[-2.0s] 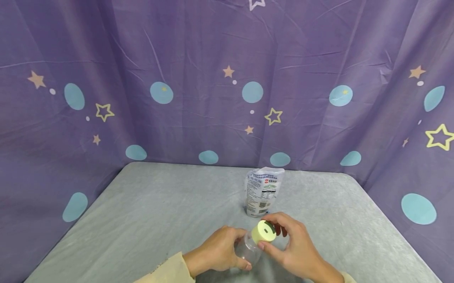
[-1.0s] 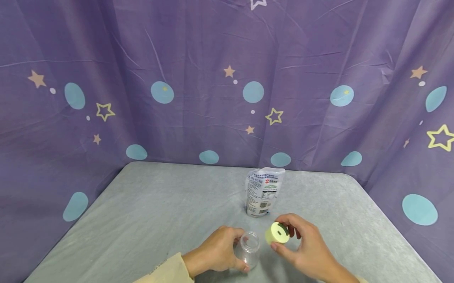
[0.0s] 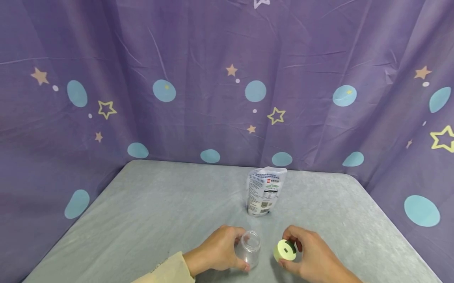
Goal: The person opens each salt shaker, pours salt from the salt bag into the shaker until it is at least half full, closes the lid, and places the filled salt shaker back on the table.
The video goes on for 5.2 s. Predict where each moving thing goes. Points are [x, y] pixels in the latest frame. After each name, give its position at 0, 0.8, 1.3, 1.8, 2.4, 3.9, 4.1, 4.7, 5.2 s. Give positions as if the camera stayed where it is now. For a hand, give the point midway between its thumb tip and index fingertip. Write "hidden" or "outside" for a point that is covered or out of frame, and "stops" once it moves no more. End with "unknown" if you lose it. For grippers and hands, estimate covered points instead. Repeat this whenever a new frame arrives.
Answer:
light green shaker lid: [285, 252] [287, 262] [287, 266] stops
left hand: [246, 258] [245, 258] [245, 258] [247, 257] [240, 250] [232, 209] [234, 205] [243, 195] [246, 187]
right hand: [276, 255] [279, 267] [278, 270] [275, 266] [275, 252] [277, 228] [276, 227] [273, 221] [271, 217]

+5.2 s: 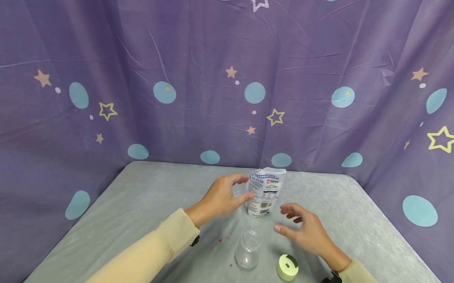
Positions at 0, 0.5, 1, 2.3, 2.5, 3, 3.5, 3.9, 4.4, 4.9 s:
white printed salt bag: [264, 191] [264, 191] [264, 191] [265, 191] [265, 191] [265, 192] [267, 193] [269, 194] [272, 195] [275, 199]
left hand: [246, 187] [249, 178] [251, 175] [258, 175] [258, 175] [259, 178] [259, 178] [257, 178] [256, 177] [253, 184]
right hand: [271, 217] [270, 212] [271, 208] [261, 208] [260, 210] [258, 210] [261, 208] [264, 210] [272, 212] [278, 215]

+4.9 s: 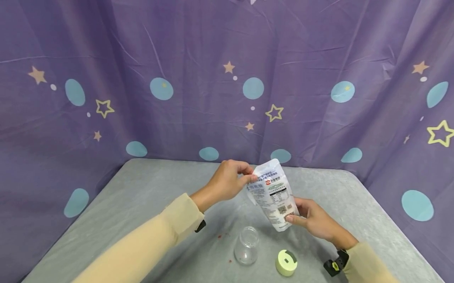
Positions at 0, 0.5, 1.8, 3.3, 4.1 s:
white printed salt bag: [273, 195] [274, 197] [278, 207] [280, 214] [279, 215]
left hand: [251, 181] [249, 185] [243, 203] [239, 216] [238, 222]
right hand: [276, 211] [281, 212] [292, 219] [300, 218] [300, 217]

